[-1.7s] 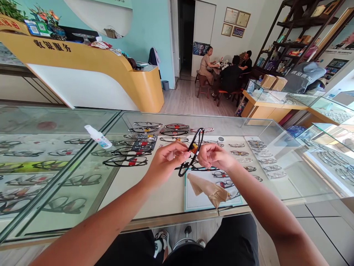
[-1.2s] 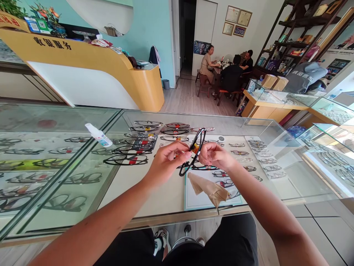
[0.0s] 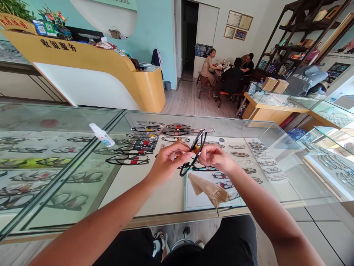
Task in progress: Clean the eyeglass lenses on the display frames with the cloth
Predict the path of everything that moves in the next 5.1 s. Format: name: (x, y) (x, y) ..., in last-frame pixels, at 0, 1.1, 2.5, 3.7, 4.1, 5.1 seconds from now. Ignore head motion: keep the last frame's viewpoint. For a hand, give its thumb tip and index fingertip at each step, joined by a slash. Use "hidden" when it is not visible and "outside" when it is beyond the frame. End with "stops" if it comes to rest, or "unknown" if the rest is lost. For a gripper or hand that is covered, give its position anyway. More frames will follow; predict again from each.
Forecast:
black eyeglasses with orange tag: (195, 152) (193, 145) (188, 140) (166, 127) (177, 132) (198, 146)
left hand: (193, 154)/(191, 155) (191, 150)/(187, 150) (185, 144)/(185, 144) (167, 129)/(167, 131) (178, 137)/(178, 136) (193, 154)/(194, 148)
right hand: (207, 164)/(207, 162) (191, 158)/(196, 157) (217, 134)/(219, 127) (202, 146)/(198, 145) (200, 148)/(200, 152) (191, 159)/(191, 155)

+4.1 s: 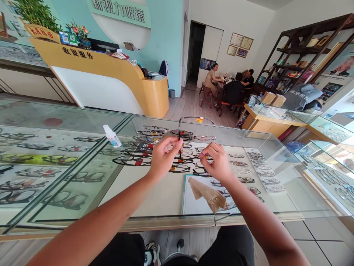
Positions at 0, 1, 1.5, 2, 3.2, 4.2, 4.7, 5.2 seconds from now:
black eyeglasses with orange tag: (181, 137) (200, 152) (202, 154) (201, 156) (201, 158) (209, 145) (213, 142) (216, 139)
small white spray bottle: (113, 137) (113, 137) (113, 137) (113, 137) (113, 137) (112, 133) (112, 132) (129, 136)
left hand: (183, 142)/(182, 142) (195, 158)/(197, 153) (194, 159)/(193, 160) (195, 162)/(191, 162) (194, 164)/(189, 163) (107, 116)/(105, 118) (119, 126)/(114, 127) unknown
right hand: (202, 154)/(201, 157) (194, 163)/(193, 160) (198, 166)/(197, 164) (199, 169)/(195, 167) (199, 170)/(199, 170) (205, 154)/(202, 153) (210, 148)/(208, 149) (215, 141)/(207, 145)

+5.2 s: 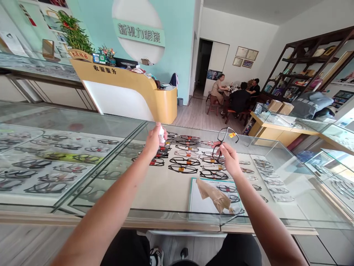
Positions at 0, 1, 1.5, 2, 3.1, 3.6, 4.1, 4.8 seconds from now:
black eyeglasses with orange tag: (221, 143) (197, 154) (201, 152) (206, 148) (210, 145) (217, 143) (224, 140) (223, 139)
small white spray bottle: (144, 139) (184, 150) (185, 151) (190, 153) (131, 129) (133, 134) (135, 135) (137, 137)
beige cleaning cloth: (213, 194) (213, 194) (213, 194) (213, 194) (213, 194) (213, 194) (213, 194) (221, 201)
right hand: (220, 145)/(213, 148) (196, 156)/(190, 164) (202, 153)/(194, 160) (206, 150)/(198, 156) (210, 147)/(204, 157) (217, 143)/(208, 149) (224, 140)/(214, 144) (223, 140)/(212, 143)

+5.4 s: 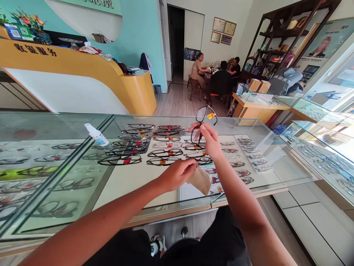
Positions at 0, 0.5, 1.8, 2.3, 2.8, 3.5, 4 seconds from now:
black eyeglasses with orange tag: (202, 124) (204, 123) (191, 136) (193, 136) (193, 136) (186, 141) (177, 147)
beige cleaning cloth: (200, 180) (189, 164) (167, 140) (171, 148) (170, 149) (165, 144) (168, 138)
left hand: (197, 166)/(193, 173) (192, 160)/(186, 161) (167, 136)/(165, 133) (171, 137)/(175, 137) (170, 137)/(173, 137) (165, 131)/(163, 135) (168, 136)/(163, 139)
right hand: (201, 125)/(192, 130) (204, 124)/(195, 132) (190, 136)/(183, 144) (192, 137)/(183, 143) (193, 137)/(186, 144) (184, 143)/(178, 151) (175, 150)/(168, 156)

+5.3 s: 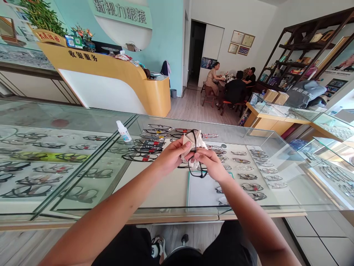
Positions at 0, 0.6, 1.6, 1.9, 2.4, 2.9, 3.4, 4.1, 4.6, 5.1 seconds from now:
beige cleaning cloth: (191, 146) (187, 143) (186, 147) (188, 150) (186, 147) (188, 147) (188, 147) (187, 147) (183, 147) (186, 144)
left hand: (194, 144)/(189, 150) (195, 145)/(192, 145) (188, 138)/(186, 147) (190, 145)/(191, 145) (187, 138)/(186, 146) (187, 141)/(190, 142) (194, 147)/(193, 141) (196, 150)/(197, 149) (191, 142)/(190, 150) (190, 146)/(192, 145)
right hand: (194, 153)/(189, 164) (191, 156)/(184, 163) (193, 155)/(186, 166) (198, 150)/(191, 163) (193, 156)/(185, 165) (202, 147)/(191, 157) (198, 150)/(189, 160) (195, 153)/(188, 164) (191, 156)/(184, 167) (198, 149)/(190, 162)

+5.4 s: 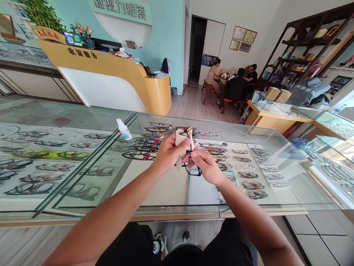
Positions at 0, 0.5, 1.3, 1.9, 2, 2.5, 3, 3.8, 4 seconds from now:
black eyeglasses with orange tag: (191, 151) (195, 151) (191, 153) (204, 144) (204, 144) (207, 142) (206, 142) (204, 141) (203, 140)
beige cleaning cloth: (183, 143) (187, 141) (183, 147) (184, 149) (183, 150) (183, 158) (186, 160) (191, 163) (192, 162)
left hand: (192, 141)/(190, 144) (195, 145)/(193, 141) (188, 138)/(189, 145) (184, 133)/(187, 138) (184, 134)/(187, 139) (189, 137)/(190, 143) unknown
right hand: (191, 153)/(184, 165) (195, 150)/(187, 163) (191, 155)/(183, 168) (207, 142)/(196, 153) (207, 142)/(196, 152) (210, 142)/(201, 149) (209, 140)/(200, 147) (206, 142)/(196, 147) (205, 142)/(197, 150)

